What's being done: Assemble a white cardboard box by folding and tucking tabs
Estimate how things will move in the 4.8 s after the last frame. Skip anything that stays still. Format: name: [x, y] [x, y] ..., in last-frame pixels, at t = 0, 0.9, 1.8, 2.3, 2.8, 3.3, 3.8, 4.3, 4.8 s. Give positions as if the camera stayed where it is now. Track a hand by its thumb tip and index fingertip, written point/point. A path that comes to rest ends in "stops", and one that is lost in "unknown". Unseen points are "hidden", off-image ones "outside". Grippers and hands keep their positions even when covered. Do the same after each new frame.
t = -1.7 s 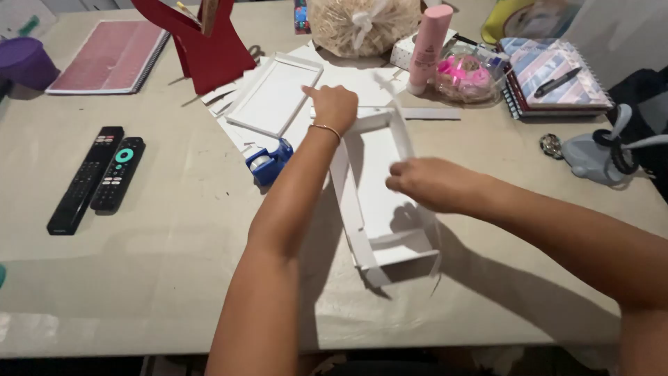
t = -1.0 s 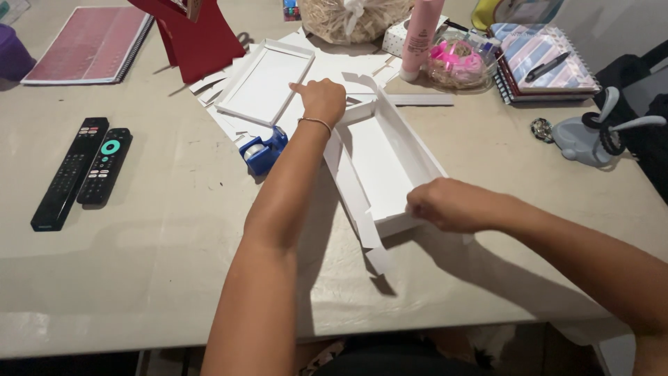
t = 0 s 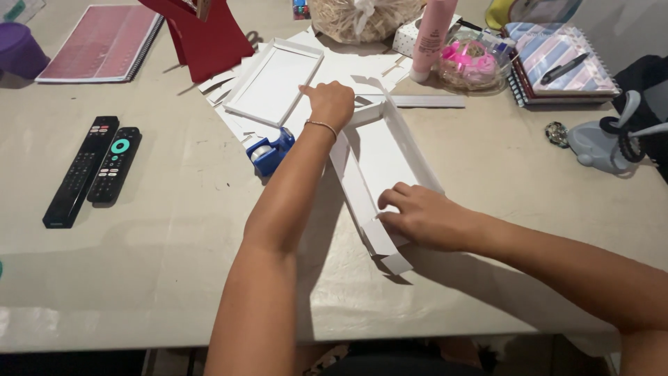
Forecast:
white cardboard box: [384, 172] [384, 173] [382, 169] [381, 166] [397, 157] [397, 160] [398, 154] stops
left hand: [341, 100]/[342, 103] [338, 102]/[339, 105] [318, 136]/[317, 134] [315, 144]/[311, 129] [330, 150]/[323, 144] [333, 155]/[320, 155] [326, 151]/[323, 139] [329, 144]/[322, 137] [284, 152]/[274, 148]
right hand: [389, 224]/[391, 221] [388, 217]/[392, 214] [427, 196]/[437, 199] [423, 179]/[444, 194] [453, 162]/[450, 160] [452, 168]/[467, 178] [447, 156]/[463, 157] [438, 155]/[461, 155] [513, 166]/[523, 156]

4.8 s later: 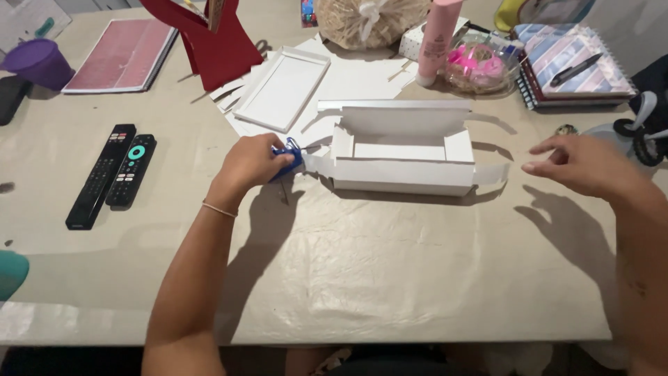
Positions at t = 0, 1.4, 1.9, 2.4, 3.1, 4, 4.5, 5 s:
white cardboard box: [403, 153] [404, 169] [411, 169] [407, 162] [407, 164] stops
left hand: [290, 155]/[282, 151] [349, 195]/[329, 191] [329, 196]/[331, 184] [365, 206]/[369, 182] [362, 197]/[362, 191] [354, 203]/[358, 197] [333, 197]/[353, 195] [348, 204]/[358, 201]
right hand: [522, 167]/[533, 157] [465, 186]/[474, 189] [471, 196]/[474, 180] [457, 172]/[449, 163] [446, 198]/[454, 189] [452, 212]/[456, 205] [489, 208]/[476, 182] [476, 203]/[469, 183]

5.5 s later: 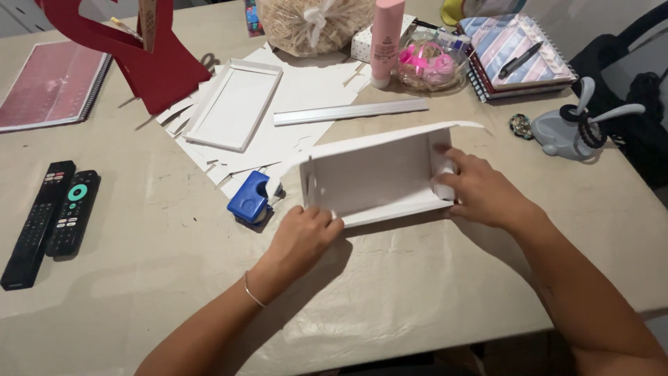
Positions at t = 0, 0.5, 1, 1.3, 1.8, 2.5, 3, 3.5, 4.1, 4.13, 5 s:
white cardboard box: [378, 179] [378, 181] [368, 164] [368, 164] [372, 166] [373, 174] [371, 176] [369, 176] [373, 179] [373, 179] [368, 172]
left hand: [330, 229]/[333, 229] [328, 229]/[333, 229] [311, 201]/[318, 191] [314, 205]/[311, 184] [332, 114]/[333, 98] [339, 143]/[333, 125] [331, 128]/[338, 123] [334, 139]/[336, 131] [338, 143]/[341, 136] [338, 143]/[341, 136] [303, 194]/[306, 189]
right hand: [448, 217]/[437, 182] [454, 210]/[438, 140] [437, 189]/[438, 181] [432, 201]/[434, 190] [430, 111]/[434, 116] [426, 170]/[427, 162] [416, 161]/[410, 143] [413, 155]/[416, 152] [400, 166]/[395, 144] [400, 164]/[395, 143] [442, 186]/[439, 174]

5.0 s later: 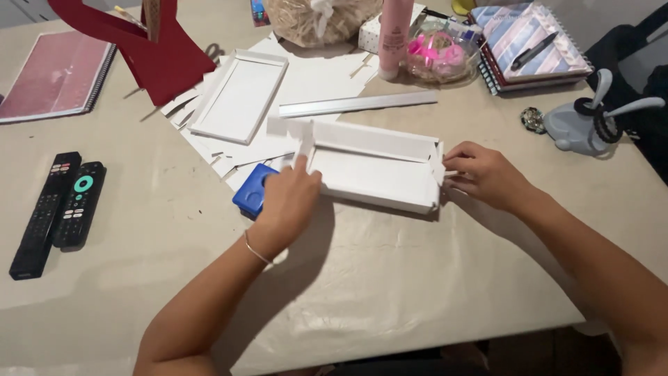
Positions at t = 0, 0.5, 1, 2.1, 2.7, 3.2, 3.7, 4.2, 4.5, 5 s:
white cardboard box: [373, 167] [358, 169] [357, 163] [371, 161] [378, 161] [395, 158] [398, 156] [392, 158] [384, 169] [388, 168]
left hand: [306, 189]/[309, 184] [344, 199]/[355, 194] [361, 201]/[365, 199] [368, 197]/[369, 195] [377, 203]/[380, 200] [324, 167]/[299, 152] [308, 157]/[308, 158] [306, 162]/[302, 157] [384, 224]/[382, 194] [390, 217]/[385, 216]
right hand: [448, 182]/[445, 170] [427, 217]/[428, 173] [443, 194]/[450, 164] [452, 176]/[442, 171] [428, 191]/[436, 191] [437, 184]/[447, 179] [434, 181]/[443, 172] [434, 177]/[439, 187] [436, 179]/[436, 187] [436, 195]/[429, 191]

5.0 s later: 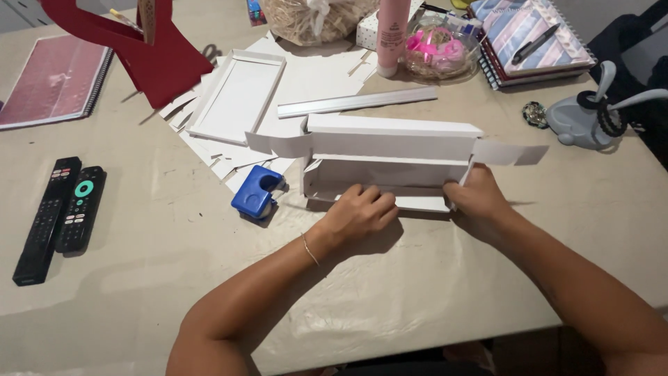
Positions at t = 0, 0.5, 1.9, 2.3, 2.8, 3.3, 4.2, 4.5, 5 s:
white cardboard box: [388, 165] [387, 165] [386, 157] [390, 154] [383, 150] [380, 163] [363, 155] stops
left hand: [391, 214]/[386, 213] [390, 218]/[388, 207] [370, 193]/[370, 197] [368, 181]/[372, 177] [370, 176]/[371, 165] [347, 161]/[349, 161] [339, 145]/[333, 134] [333, 133]/[332, 115] [333, 134]/[326, 120]
right hand: [437, 191]/[431, 187] [449, 207]/[454, 191] [447, 172]/[468, 187] [444, 194]/[448, 185] [442, 182]/[443, 180] [441, 212]/[399, 208] [389, 137]/[387, 142] [378, 117]/[377, 100] [377, 131]/[379, 116]

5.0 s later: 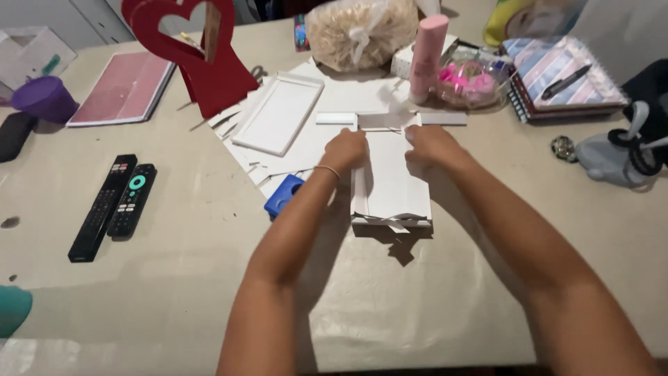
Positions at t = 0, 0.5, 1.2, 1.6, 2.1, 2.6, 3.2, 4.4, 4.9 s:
white cardboard box: [389, 174] [392, 174] [394, 173] [394, 172] [395, 170] [394, 169] [396, 172] [413, 193] [408, 196]
left hand: [364, 153]/[358, 140] [360, 211]/[361, 159] [377, 204]/[368, 198] [375, 218]/[370, 213] [382, 216]/[379, 214] [384, 217]/[376, 218] [375, 225]/[393, 208] [376, 143]/[369, 137] [371, 134]/[366, 134]
right hand: [407, 154]/[410, 140] [423, 206]/[415, 160] [402, 226]/[402, 208] [404, 205]/[401, 203] [405, 231]/[402, 220] [420, 243]/[416, 220] [413, 232]/[426, 224] [392, 122]/[391, 116] [406, 121]/[405, 118]

